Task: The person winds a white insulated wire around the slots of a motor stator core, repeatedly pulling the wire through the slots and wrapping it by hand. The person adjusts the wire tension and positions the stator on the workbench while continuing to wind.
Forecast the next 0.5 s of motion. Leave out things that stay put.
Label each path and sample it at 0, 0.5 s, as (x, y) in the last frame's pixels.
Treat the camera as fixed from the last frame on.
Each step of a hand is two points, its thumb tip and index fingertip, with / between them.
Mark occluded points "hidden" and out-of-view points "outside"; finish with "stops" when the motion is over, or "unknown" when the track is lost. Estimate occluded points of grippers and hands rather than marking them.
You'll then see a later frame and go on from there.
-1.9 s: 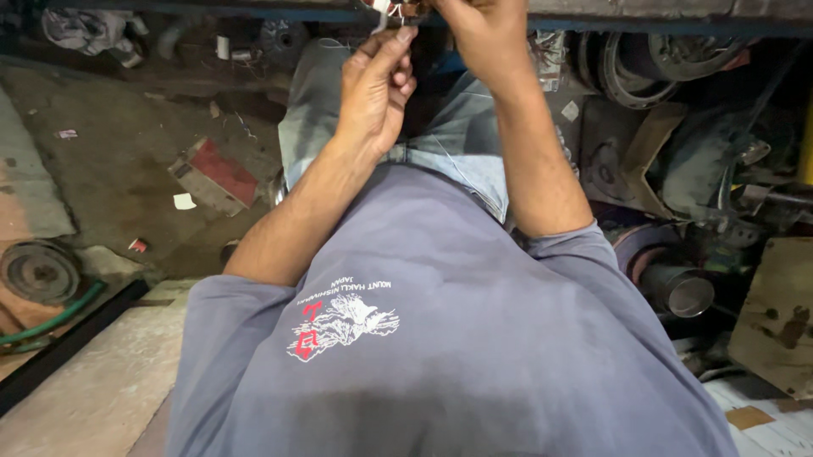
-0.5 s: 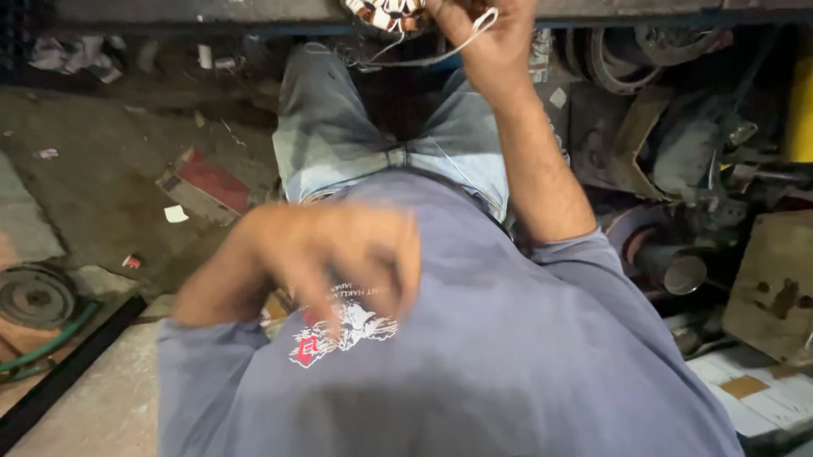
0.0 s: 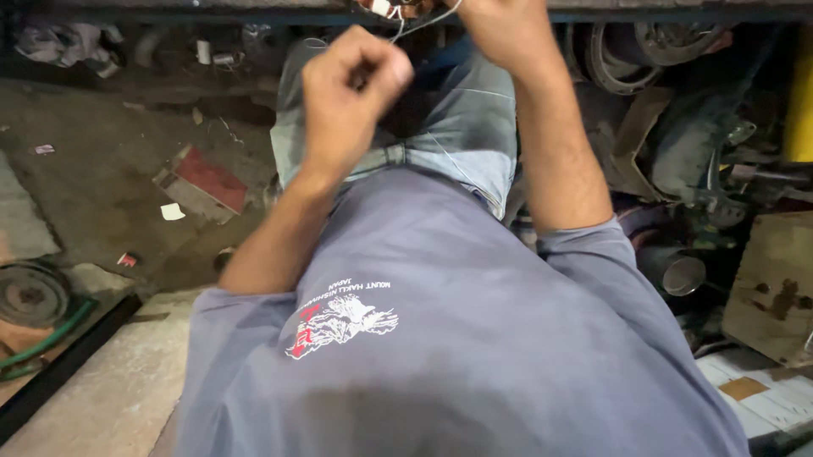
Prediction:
left hand: (417, 79)/(411, 78) (390, 27)/(390, 33)

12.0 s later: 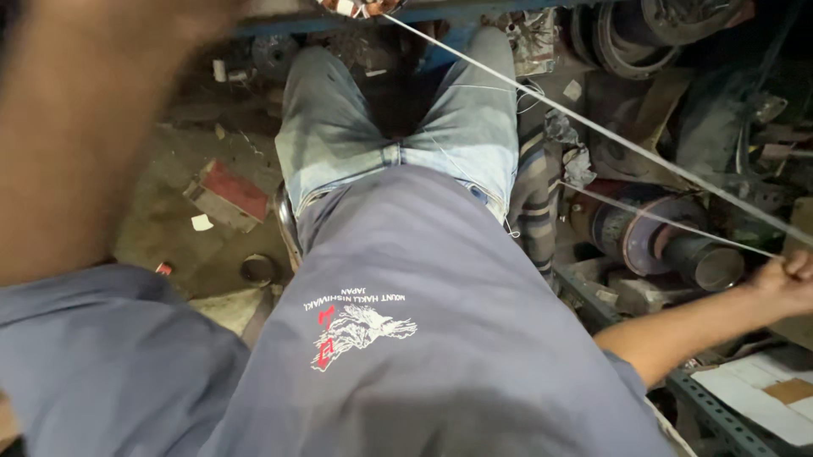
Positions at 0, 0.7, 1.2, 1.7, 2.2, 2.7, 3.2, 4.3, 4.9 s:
round copper-wound motor stator: hidden hidden (367, 9) (363, 17) (362, 22) (360, 23) (360, 22) (320, 44) (320, 44)
white insulated wire: (591, 124) (422, 65) (487, 86) (434, 112) (389, 108) (363, 90) (376, 89) (386, 135) (399, 94)
right hand: (804, 230)/(803, 244) (492, 99)/(494, 122) (614, 135)/(606, 155) (524, 101)/(541, 85) (391, 132)/(390, 123) (396, 140)/(410, 158) (415, 109)/(427, 138) (419, 139)/(416, 129) (433, 61)/(431, 54)

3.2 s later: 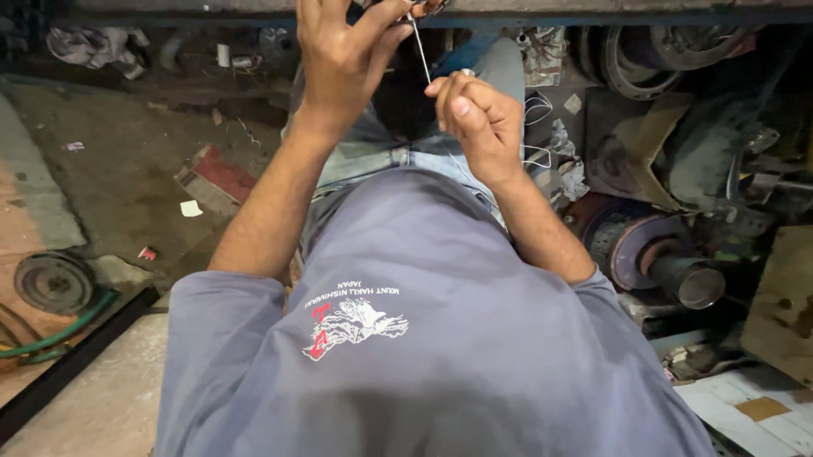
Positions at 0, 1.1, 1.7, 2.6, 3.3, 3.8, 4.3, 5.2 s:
round copper-wound motor stator: (413, 5) (388, 19) stops
white insulated wire: (427, 74) (430, 121) (447, 82) (400, 105) (436, 116) (441, 88) (415, 90) (330, 64)
left hand: (401, 28)/outside (456, 80)/(471, 52) (431, 100)/(438, 105) (404, 62)/(420, 51) (458, 151)/(445, 136) (417, 77)/(425, 86) (414, 78)/(431, 58) (309, 63)/(323, 62)
right hand: (457, 99)/(461, 131) (451, 131)/(449, 120) (478, 53)/(477, 46) (445, 128)/(447, 122) (480, 108)/(486, 110) (465, 114)/(472, 114) (438, 141)/(443, 141) (742, 56)/(699, 67)

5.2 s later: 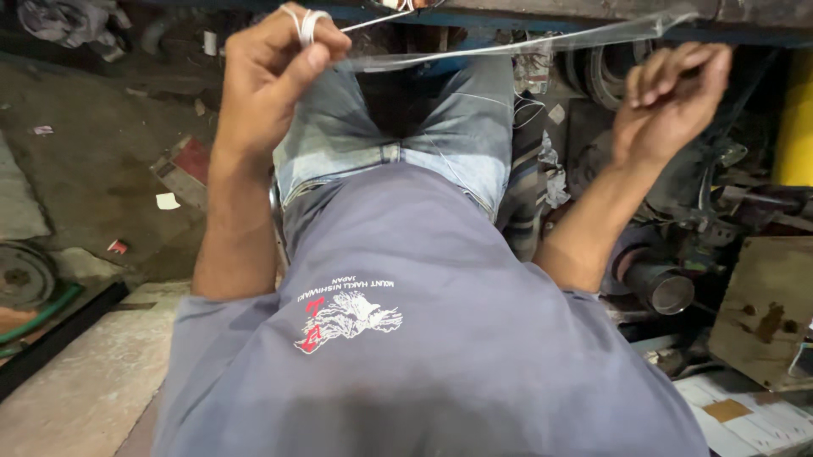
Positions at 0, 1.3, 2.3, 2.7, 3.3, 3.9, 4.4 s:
white insulated wire: (349, 44) (423, 40) (393, 48) (520, 36) (402, 25) (508, 51) (448, 115)
short copper wire needle: hidden (417, 64) (403, 27) (412, 50) (419, 55) (427, 62) (492, 32)
left hand: (320, 45)/(333, 47) (400, 50)/(380, 69) (345, 22)/(343, 52) (374, 56)/(371, 60) (413, 66)/(402, 57) (427, 81)/(419, 56) (317, 378)/(336, 366)
right hand: (727, 66)/(687, 75) (442, 66)/(440, 52) (438, 28)/(448, 16) (438, 47)/(443, 41) (437, 64)/(436, 68) (440, 74)/(440, 57) (513, 44)/(515, 38)

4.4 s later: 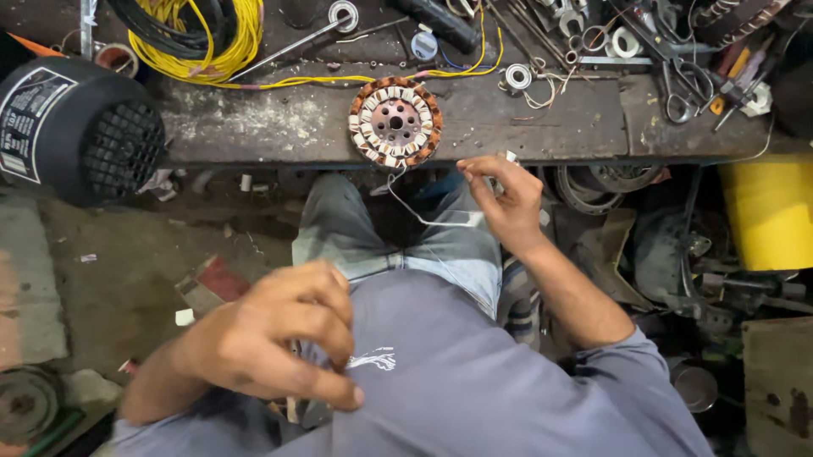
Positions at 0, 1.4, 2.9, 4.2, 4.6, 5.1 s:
white insulated wire: (432, 222) (409, 187) (410, 174) (443, 178) (445, 174) (447, 168)
short copper wire needle: (455, 166) (401, 150) (399, 155) hidden hidden hidden
left hand: (347, 415)/(361, 400) (324, 125)/(312, 134) (325, 119)/(317, 125) (411, 172)/(410, 154) stops
right hand: (471, 172)/(471, 169) (415, 156)/(408, 150) (407, 143)/(403, 137) (421, 153)/(422, 147) (420, 153)/(422, 152) (419, 147)/(422, 145)

